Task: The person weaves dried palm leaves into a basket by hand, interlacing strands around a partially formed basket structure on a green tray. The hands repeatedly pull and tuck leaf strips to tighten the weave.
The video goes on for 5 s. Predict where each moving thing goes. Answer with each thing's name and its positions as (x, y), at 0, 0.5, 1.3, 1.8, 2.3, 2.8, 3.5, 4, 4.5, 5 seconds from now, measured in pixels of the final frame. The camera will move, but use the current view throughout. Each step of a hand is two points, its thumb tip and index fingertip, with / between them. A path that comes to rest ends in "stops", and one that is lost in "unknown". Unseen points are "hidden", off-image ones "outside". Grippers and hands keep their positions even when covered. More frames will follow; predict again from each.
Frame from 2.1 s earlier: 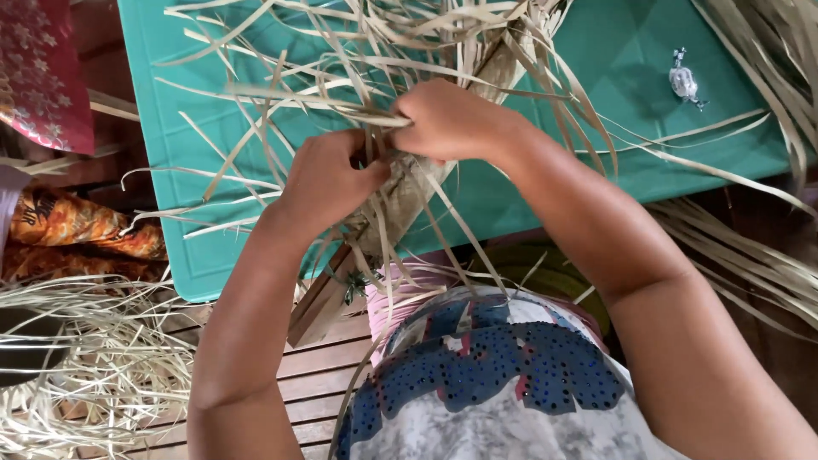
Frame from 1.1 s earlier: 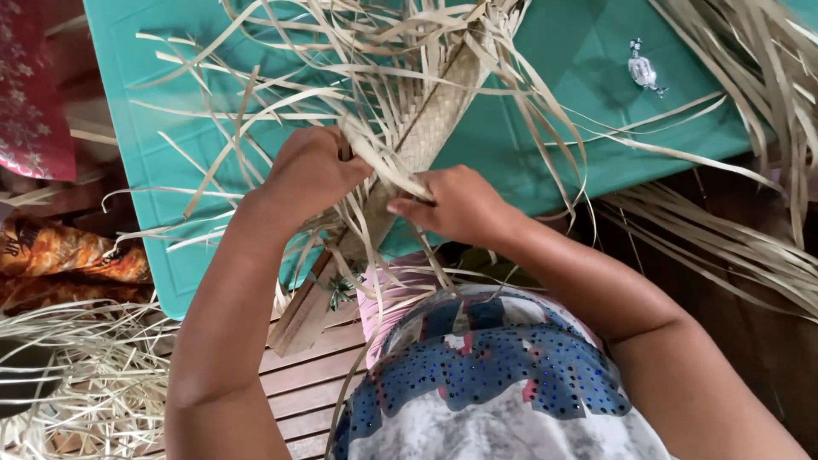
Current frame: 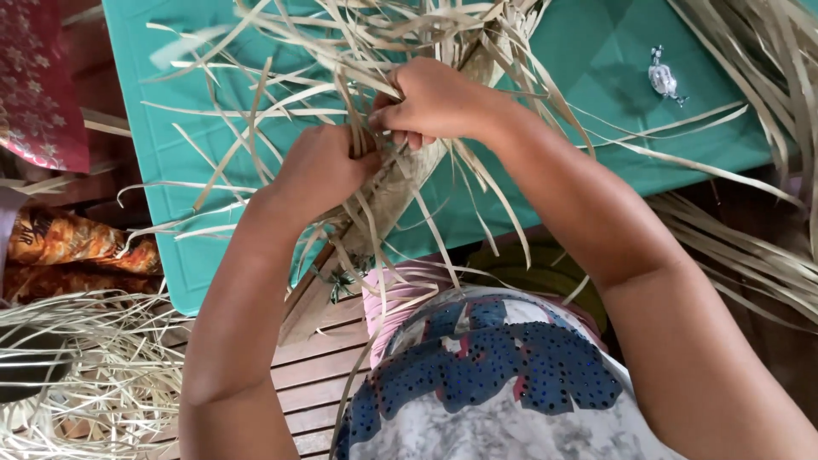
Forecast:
partly woven palm leaf basket with loose strands: (412, 160) (425, 134) (423, 136) (419, 145) (419, 158) (431, 138) (429, 145) (416, 163) (402, 181) (408, 159)
left hand: (378, 157)/(346, 174) (391, 143)/(360, 175) (386, 142)/(381, 143) (387, 151)/(365, 163) (397, 145)/(373, 162) (407, 142)/(387, 156) (210, 25)/(205, 51) (446, 309)/(451, 248) (464, 321)/(473, 309) (376, 378)/(387, 367)
right hand: (379, 118)/(393, 123) (400, 179)/(403, 173) (418, 177)/(416, 175) (407, 34)/(408, 38) (398, 126)/(404, 132) (407, 166)/(413, 167) (571, 272)/(569, 270) (649, 314)/(631, 310) (402, 130)/(397, 133) (380, 134)/(421, 138)

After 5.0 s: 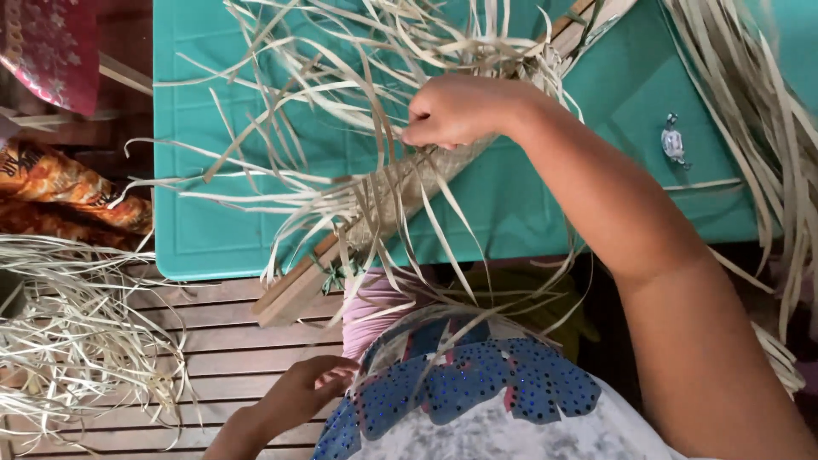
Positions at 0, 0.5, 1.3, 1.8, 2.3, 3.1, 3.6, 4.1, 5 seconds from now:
partly woven palm leaf basket with loose strands: (428, 166) (500, 104) (433, 156) (410, 162) (404, 164) (422, 154) (430, 149) (425, 146) (410, 149)
left hand: (347, 376)/(359, 368) (341, 222)/(372, 220) (367, 183)/(358, 181) (364, 187)/(355, 184) (362, 187)/(354, 184) (362, 188)/(356, 183) (364, 187)/(358, 183) (364, 188)/(358, 183) (357, 187)/(353, 181)
right hand: (404, 137)/(443, 149) (209, 183)/(245, 164) (437, 157)/(439, 156) (517, 144)/(513, 147) (546, 349)/(554, 351) (472, 155)/(477, 130) (472, 140)/(473, 142) (481, 120)/(474, 112) (472, 157)/(469, 142)

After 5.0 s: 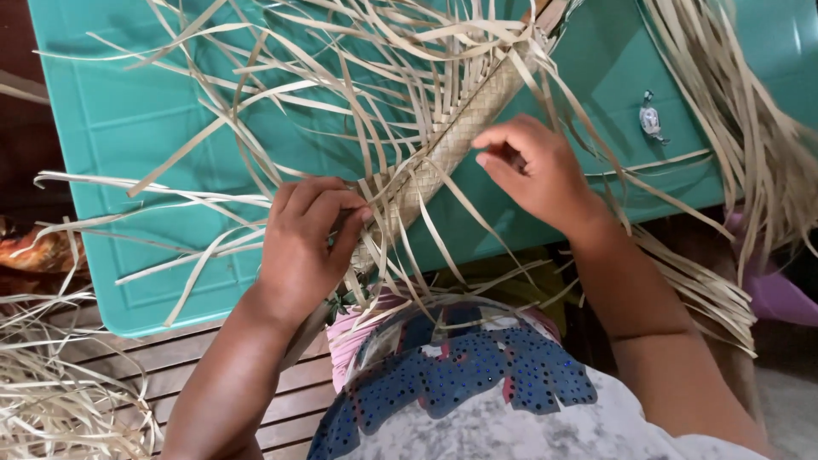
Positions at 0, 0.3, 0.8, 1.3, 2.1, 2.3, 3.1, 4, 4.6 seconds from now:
partly woven palm leaf basket with loose strands: (432, 164) (427, 178) (426, 182) (430, 185) (444, 162) (443, 172) (443, 168) (444, 178) (408, 188)
left hand: (366, 209)/(360, 203) (348, 188)/(349, 191) (369, 173)/(369, 174) (369, 172)/(366, 175) (361, 172)/(362, 182) (365, 167)/(370, 179) (378, 170)/(379, 191) (370, 173)/(364, 186) (376, 166)/(366, 182)
right hand: (482, 159)/(477, 143) (436, 140)/(428, 132) (418, 141)/(418, 135) (368, 155)/(380, 157) (392, 219)/(386, 209) (410, 259)/(390, 241) (398, 215)/(403, 204) (415, 71)/(413, 85) (393, 197)/(401, 194)

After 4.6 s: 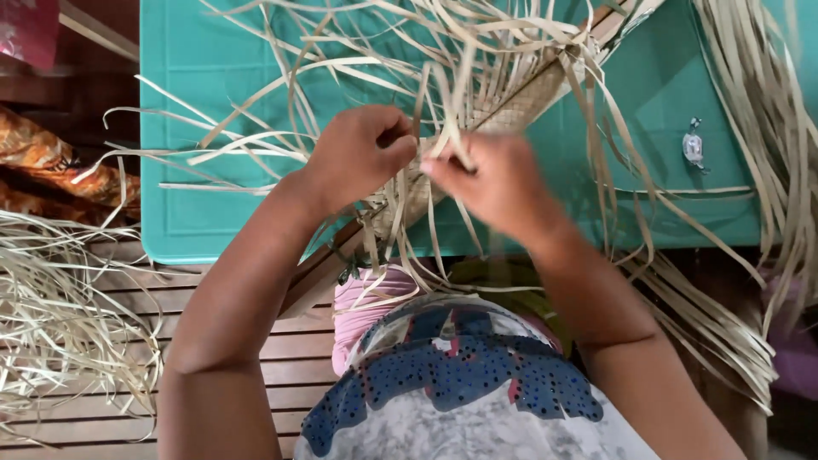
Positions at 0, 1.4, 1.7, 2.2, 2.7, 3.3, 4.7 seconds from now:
partly woven palm leaf basket with loose strands: (441, 160) (453, 160) (450, 164) (451, 159) (448, 165) (452, 157) (457, 154)
left hand: (414, 135)/(402, 149) (424, 129)/(404, 147) (422, 133)/(403, 146) (423, 135)/(406, 144) (424, 138)/(411, 147) (433, 126)/(411, 149) (431, 133)/(406, 140)
right hand: (425, 164)/(434, 163) (438, 164)/(456, 167) (443, 100)/(448, 86) (451, 107)/(454, 113) (444, 134)/(453, 138) (484, 156)/(489, 151) (454, 109)/(470, 127)

